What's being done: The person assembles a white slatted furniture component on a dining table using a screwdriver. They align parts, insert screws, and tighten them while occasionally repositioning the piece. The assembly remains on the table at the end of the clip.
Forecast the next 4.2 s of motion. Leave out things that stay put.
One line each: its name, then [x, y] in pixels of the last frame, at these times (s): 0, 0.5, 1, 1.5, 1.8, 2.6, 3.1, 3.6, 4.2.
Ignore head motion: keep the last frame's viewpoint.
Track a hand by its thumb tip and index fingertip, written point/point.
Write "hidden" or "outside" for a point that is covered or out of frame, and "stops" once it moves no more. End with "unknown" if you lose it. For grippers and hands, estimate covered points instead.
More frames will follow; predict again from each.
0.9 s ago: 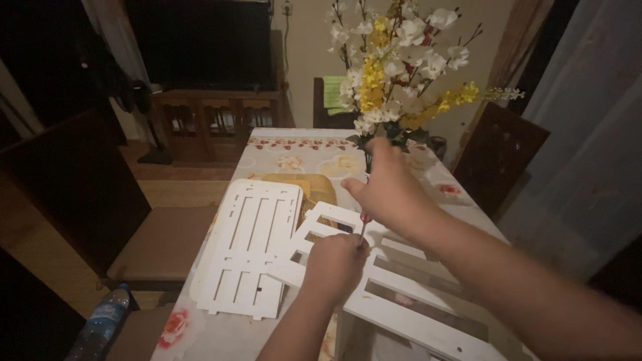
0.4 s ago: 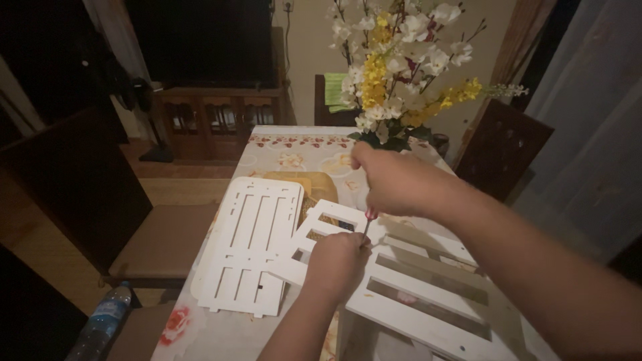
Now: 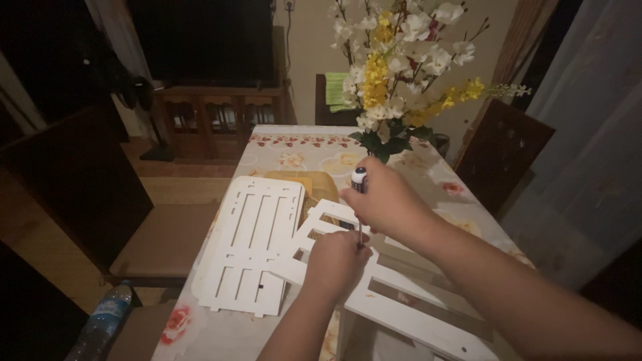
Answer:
stars-and-stripes screwdriver: [359, 197] [371, 197] [373, 199] [376, 198] [375, 200] [373, 199] [383, 213] [381, 199] [388, 239]
left hand: [369, 252]/[366, 244] [368, 253]/[366, 244] [368, 253]/[366, 242] [361, 254]/[365, 244] [368, 257]/[367, 251] [367, 253]/[365, 250] [369, 252]/[366, 251] [366, 250]/[364, 250] [315, 249]/[316, 238]
right hand: [348, 192]/[361, 175] [361, 183]/[370, 167] [366, 186]/[373, 171] [369, 187]/[376, 172] [372, 191]/[374, 174] [364, 182]/[363, 161] [368, 172]/[391, 170] [390, 189]/[365, 181] [414, 259]/[390, 232]

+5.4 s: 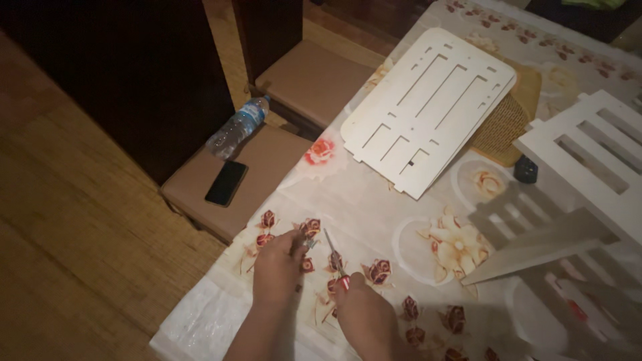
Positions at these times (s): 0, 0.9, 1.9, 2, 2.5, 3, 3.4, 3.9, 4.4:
stars-and-stripes screwdriver: [342, 278] outside outside outside outside outside outside hidden outside
left hand: [305, 248]/[302, 237] [574, 238]/[577, 221] outside outside outside outside outside outside outside
right hand: [337, 285]/[354, 290] outside outside outside outside outside unknown

